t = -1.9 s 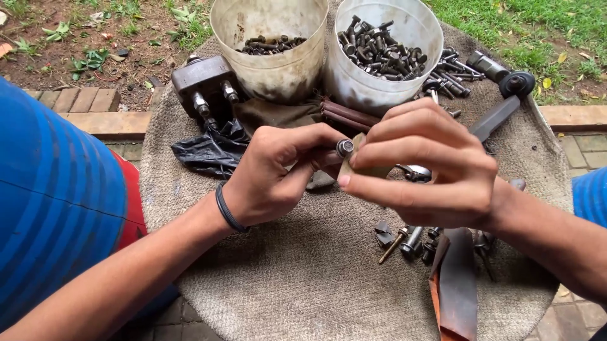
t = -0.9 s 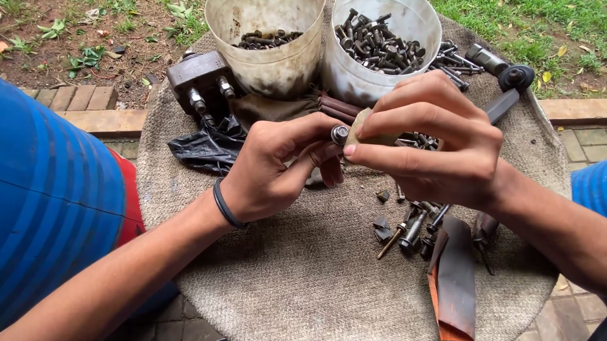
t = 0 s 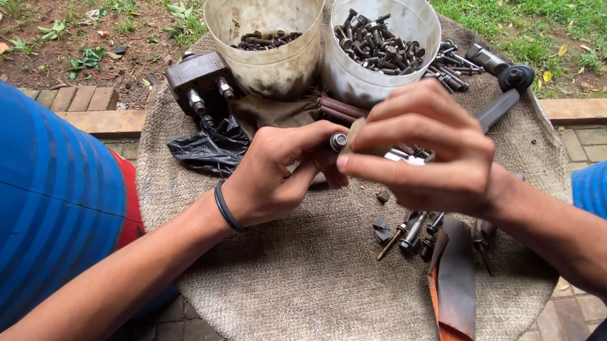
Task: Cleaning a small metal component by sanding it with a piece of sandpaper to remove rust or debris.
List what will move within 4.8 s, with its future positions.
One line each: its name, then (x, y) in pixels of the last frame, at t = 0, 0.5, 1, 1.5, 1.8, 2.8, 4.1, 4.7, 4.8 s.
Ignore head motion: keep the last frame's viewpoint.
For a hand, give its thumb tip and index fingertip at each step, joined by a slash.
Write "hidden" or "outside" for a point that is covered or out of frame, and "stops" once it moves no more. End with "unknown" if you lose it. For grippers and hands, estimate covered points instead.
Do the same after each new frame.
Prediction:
small folded piece of sandpaper: (363, 142) (368, 133) (361, 140) (365, 146) (365, 142) (365, 145) (359, 155) (368, 147) (374, 131)
left hand: (318, 157)/(354, 140) (322, 157)/(352, 147) (335, 152)/(341, 144) (340, 152)/(343, 146) (340, 155)/(343, 146) (339, 156)/(345, 145) (335, 154)/(320, 153) (339, 153)/(330, 153) (340, 150)/(330, 149)
right hand: (380, 174)/(338, 163) (379, 158)/(343, 156) (380, 169)/(339, 164) (372, 167)/(345, 167) (370, 165)/(344, 166) (368, 171)/(337, 168) (361, 179)/(336, 176) (378, 170)/(343, 170) (373, 156)/(349, 155)

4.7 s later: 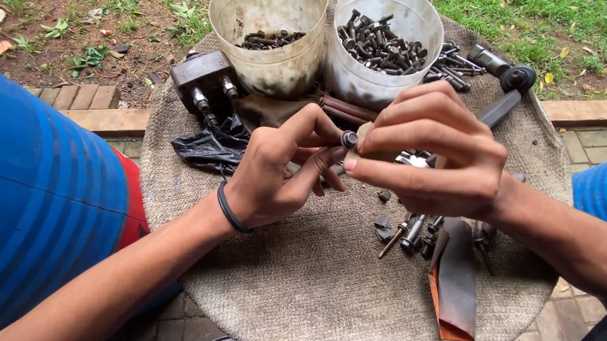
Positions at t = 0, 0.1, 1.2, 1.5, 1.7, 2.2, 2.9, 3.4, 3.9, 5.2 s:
small folded piece of sandpaper: (371, 146) (377, 130) (376, 129) (375, 129) (373, 139) (370, 149) (373, 147) (373, 141) (376, 137) (380, 125)
left hand: (342, 151)/(333, 151) (342, 149)/(333, 148) (340, 149)/(350, 147) (347, 155)/(352, 147) (333, 152)/(354, 149) (342, 150)/(343, 148) (345, 151)/(350, 152) (345, 150)/(347, 144) (316, 153)/(349, 147) (347, 139)/(343, 130)
right hand: (381, 168)/(346, 168) (376, 155)/(351, 154) (376, 155)/(351, 154) (378, 158)/(349, 154) (374, 164)/(348, 166) (372, 174)/(348, 172) (381, 171)/(348, 171) (377, 170)/(348, 165) (380, 163)/(349, 165) (356, 142)/(353, 122)

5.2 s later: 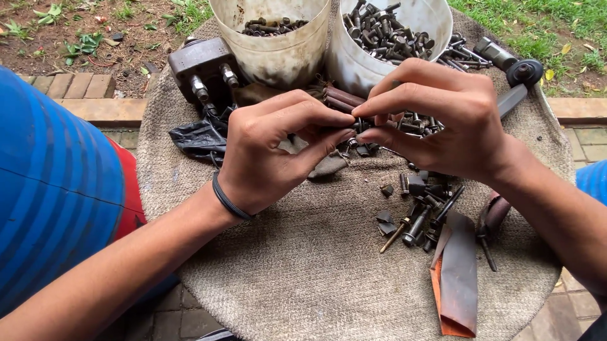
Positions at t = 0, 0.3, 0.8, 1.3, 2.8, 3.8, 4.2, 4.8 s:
small folded piece of sandpaper: (387, 117) (390, 119) (392, 121) (393, 124) (392, 122) (393, 128) stops

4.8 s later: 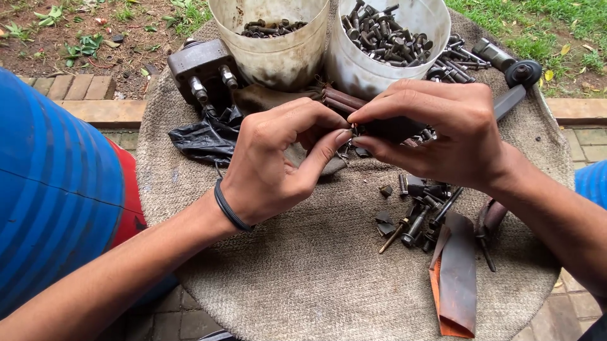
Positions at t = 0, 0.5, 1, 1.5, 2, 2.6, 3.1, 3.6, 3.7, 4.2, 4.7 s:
small metal flange bolt: (354, 130) (355, 132) (354, 130) (355, 131) (356, 132) (354, 133) (351, 133) (351, 134) (351, 133) (352, 120) (344, 107)
small folded piece of sandpaper: (390, 128) (392, 130) (390, 129) (390, 130) (391, 130) (391, 130) (387, 132) (388, 132) (389, 131) (393, 117) (394, 98)
left hand: (348, 132)/(344, 131) (349, 131)/(345, 135) (347, 128)/(342, 138) (350, 134)/(343, 135) (350, 135)/(345, 135) (350, 131)/(347, 144) (347, 132)/(343, 146) (346, 136)/(338, 140) (344, 136)/(335, 140) (343, 122)/(342, 125) (344, 124)/(340, 117)
right hand: (354, 144)/(356, 118) (358, 141)/(357, 120) (359, 138)/(358, 119) (356, 140)/(357, 121) (356, 145)/(356, 121) (357, 139)/(357, 122) (354, 146)/(354, 128) (355, 144)/(354, 124) (354, 145)/(353, 123) (359, 140)/(357, 101) (378, 102)/(394, 71)

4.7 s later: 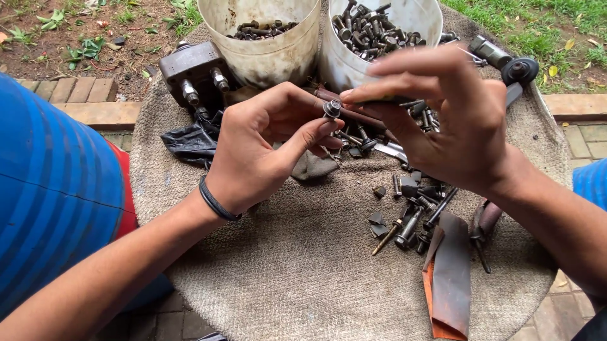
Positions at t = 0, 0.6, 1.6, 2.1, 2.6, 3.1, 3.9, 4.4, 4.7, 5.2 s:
small metal flange bolt: (332, 110) (342, 121) (333, 147) (334, 153) (336, 139) (335, 148) (333, 147) (337, 149) (336, 153) (333, 149)
small folded piece of sandpaper: (381, 100) (381, 98) (358, 148) (362, 141) (365, 134) (363, 147) (361, 146) (366, 148) (365, 154) (365, 149)
left hand: (332, 127)/(329, 120) (341, 137)/(335, 123) (335, 156)/(342, 161) (306, 156)/(335, 148) (322, 149)/(336, 141) (328, 155)/(335, 152) (302, 161)/(322, 153) (305, 161)/(324, 158) (305, 156)/(324, 163) (296, 157)/(317, 156)
right hand: (365, 104)/(380, 73) (368, 104)/(350, 104) (343, 151)/(332, 134) (341, 157)/(330, 137) (343, 146)/(335, 123) (346, 154)/(332, 139) (339, 158)/(331, 136) (345, 156)/(339, 138) (344, 162)/(337, 142) (336, 159)/(334, 141)

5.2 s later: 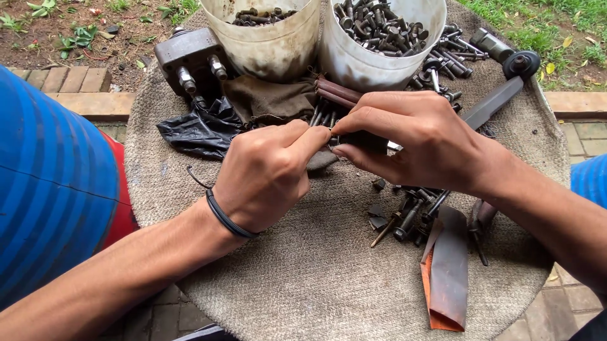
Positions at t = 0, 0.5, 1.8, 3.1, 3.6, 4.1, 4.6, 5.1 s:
small metal flange bolt: (333, 140) (342, 119) (342, 129) (333, 116) (328, 95) (331, 99) (336, 103) (340, 111)
small folded piece of sandpaper: (366, 140) (380, 107) (369, 98) (382, 67) (379, 74) (379, 87) (377, 97) (372, 113)
left hand: (296, 148)/(317, 148) (316, 131)/(334, 122) (338, 132)/(341, 128) (316, 121)/(331, 114) (322, 111)/(329, 103) (327, 112)/(332, 101) (330, 116)/(336, 106) (335, 123)/(335, 115)
right hand: (337, 150)/(334, 132) (356, 114)/(344, 90) (356, 138)/(349, 114) (358, 109)/(353, 85) (368, 92)/(390, 30) (380, 93)/(386, 88) (368, 114)/(361, 108) (372, 123)/(351, 124)

